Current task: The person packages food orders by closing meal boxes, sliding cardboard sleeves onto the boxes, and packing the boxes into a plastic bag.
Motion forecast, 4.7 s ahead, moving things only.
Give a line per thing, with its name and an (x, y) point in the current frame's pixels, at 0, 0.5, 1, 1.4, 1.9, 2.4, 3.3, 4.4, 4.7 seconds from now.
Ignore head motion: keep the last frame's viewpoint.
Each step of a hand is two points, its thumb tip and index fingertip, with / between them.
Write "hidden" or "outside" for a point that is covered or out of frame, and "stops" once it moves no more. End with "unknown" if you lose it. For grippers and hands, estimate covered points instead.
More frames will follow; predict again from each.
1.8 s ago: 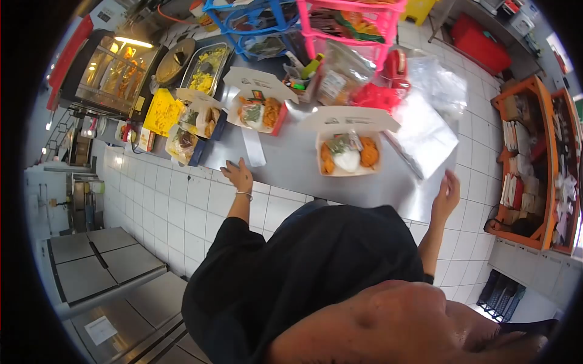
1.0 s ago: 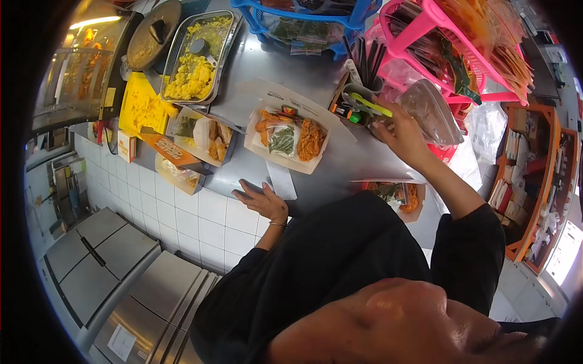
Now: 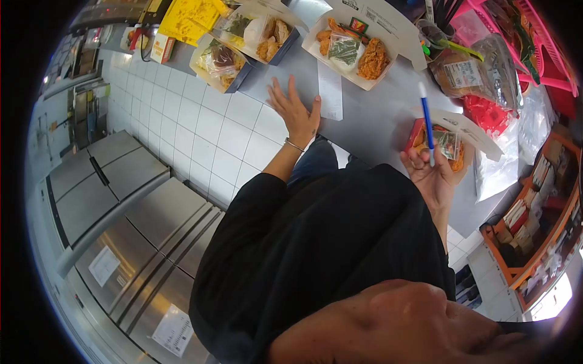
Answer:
blue pen with white end: (427, 123) (361, 115) (350, 102) (354, 104) (375, 103) hidden hidden hidden hidden
red and cream meal box: (445, 146) (445, 146) (445, 146) (445, 146) (445, 146) (445, 146) (439, 156) (439, 163) (440, 163)
left hand: (320, 98)/(292, 78) (325, 103)/(319, 78) (324, 104)/(319, 77) (325, 104)/(319, 78) (324, 103)/(318, 78) (324, 105)/(318, 80) (420, 147)/(411, 126) (428, 157)/(427, 130) (423, 177)/(446, 157)
right hand: (443, 149)/(430, 138) (345, 107)/(348, 102) (336, 94)/(338, 93) (338, 96)/(340, 97) (362, 85)/(366, 82) (496, 85)/(498, 95) (456, 161)/(463, 157) (447, 170)/(474, 156) (436, 187)/(444, 163)

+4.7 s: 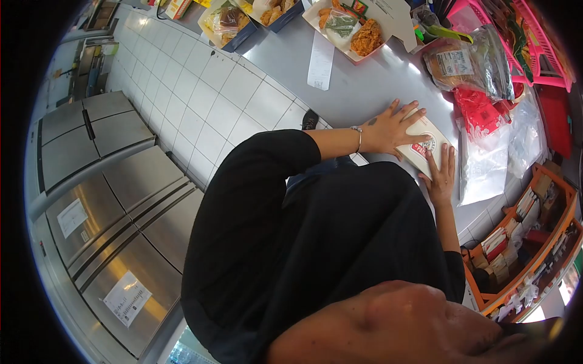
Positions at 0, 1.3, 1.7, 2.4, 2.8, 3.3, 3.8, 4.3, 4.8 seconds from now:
red and cream meal box: (423, 144) (431, 152) stops
red and cream meal box: (349, 28) (349, 26) (370, 50) (373, 67) (374, 68) (377, 69) (373, 66) (378, 70) (381, 70)
left hand: (404, 160)/(430, 140) (305, 26)/(306, 12) (313, 29)/(321, 24) (354, 30)/(350, 28) (353, 29)/(346, 34) (348, 37)/(349, 36) (357, 51)/(360, 25) (351, 76)/(379, 59) (357, 76)/(382, 61)
right hand: (417, 175)/(428, 150) outside (356, 50)/(373, 29) (399, 70)/(416, 76) (401, 67)/(416, 73) (401, 67)/(420, 77) (378, 72)/(408, 62) (369, 96)/(376, 65) (369, 91)/(385, 62)

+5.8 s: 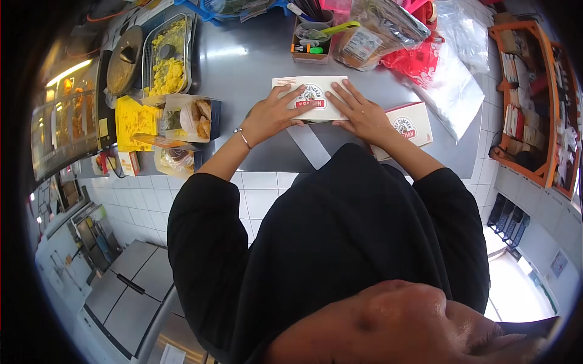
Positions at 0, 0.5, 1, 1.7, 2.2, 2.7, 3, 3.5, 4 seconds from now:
left hand: (300, 126)/(316, 106) (303, 128)/(316, 108) (313, 118)/(324, 105) (316, 116)/(324, 103) (314, 116)/(322, 101) (310, 117)/(317, 98) (309, 117)/(318, 101) (313, 116)/(320, 98) (317, 108)/(323, 96)
right hand: (334, 124)/(327, 94) (335, 121)/(325, 98) (439, 37)/(438, 38) (437, 44)/(431, 45) (441, 52)/(440, 50) (318, 114)/(334, 109) (320, 115)/(334, 113) (434, 46)/(438, 44) (437, 34)/(431, 39)

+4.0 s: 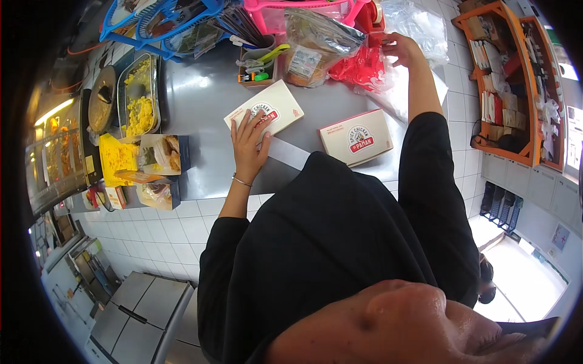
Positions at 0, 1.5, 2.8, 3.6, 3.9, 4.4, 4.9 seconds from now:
clear plastic carrier bag: hidden hidden (415, 87) (524, 110) (354, 264) (315, 256) (272, 252)
left hand: (267, 133)/(271, 120) (353, 165)/(364, 151) (356, 158)/(362, 149) (357, 163)/(361, 147) (304, 192)/(332, 160) (275, 253)/(302, 260) (266, 250)/(271, 242)
right hand: (384, 35)/(380, 41) (367, 160)/(377, 158) (413, 89)/(420, 88) (537, 99)/(539, 103) (430, 283)/(436, 256) (354, 258)/(348, 229) (282, 256)/(291, 246)

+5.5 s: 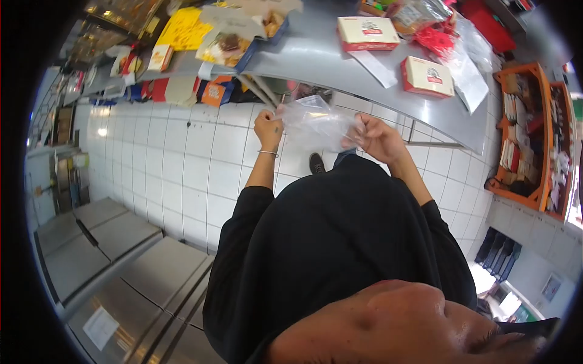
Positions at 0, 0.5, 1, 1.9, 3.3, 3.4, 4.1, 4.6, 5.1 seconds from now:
clear plastic carrier bag: (317, 125) (316, 108) (325, 126) (338, 100) (342, 91) (342, 87) (420, 72) (422, 70) (439, 62)
left hand: (277, 116)/(275, 116) (265, 127)/(260, 129) (308, 119)/(305, 111) (281, 112)/(277, 92) (281, 93)/(292, 63) (293, 87)/(308, 53) (435, 60)/(440, 59) (435, 60)/(439, 58) (431, 42)/(443, 35)
right hand: (358, 125)/(356, 129) (373, 88)/(375, 91) (345, 109)/(339, 104) (389, 79)/(393, 88) (369, 118)/(355, 105) (407, 92)/(396, 86) (492, 61)/(491, 60) (472, 60)/(474, 56) (495, 80)/(496, 78)

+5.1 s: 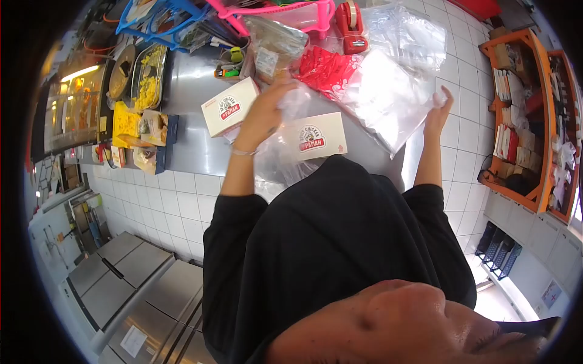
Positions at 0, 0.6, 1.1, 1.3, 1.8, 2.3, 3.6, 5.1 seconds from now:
red and cream meal box: (314, 136) (314, 136) (314, 136) (307, 131) (392, 110) (287, 147) hidden hidden
red and cream meal box: (230, 107) (230, 107) (230, 107) (230, 107) (230, 107) (230, 107) (229, 109) (294, 155)
clear plastic carrier bag: (287, 141) (191, 201) (165, 223) (141, 217) (251, 176) (279, 167) (264, 152) (276, 164)
left hand: (274, 112)/(294, 88) (181, 220)/(149, 189) (161, 232)/(131, 213) (138, 225)/(108, 213) (233, 199)/(188, 161) (264, 186)/(231, 152) (286, 173)/(256, 142) (249, 145)/(232, 149)
right hand: (436, 95)/(441, 89) (236, 185)/(224, 176) (263, 173)/(237, 133) (309, 162)/(274, 122) (359, 182)/(373, 87) (299, 172)/(274, 132) (235, 121)/(196, 106) (295, 170)/(270, 146)

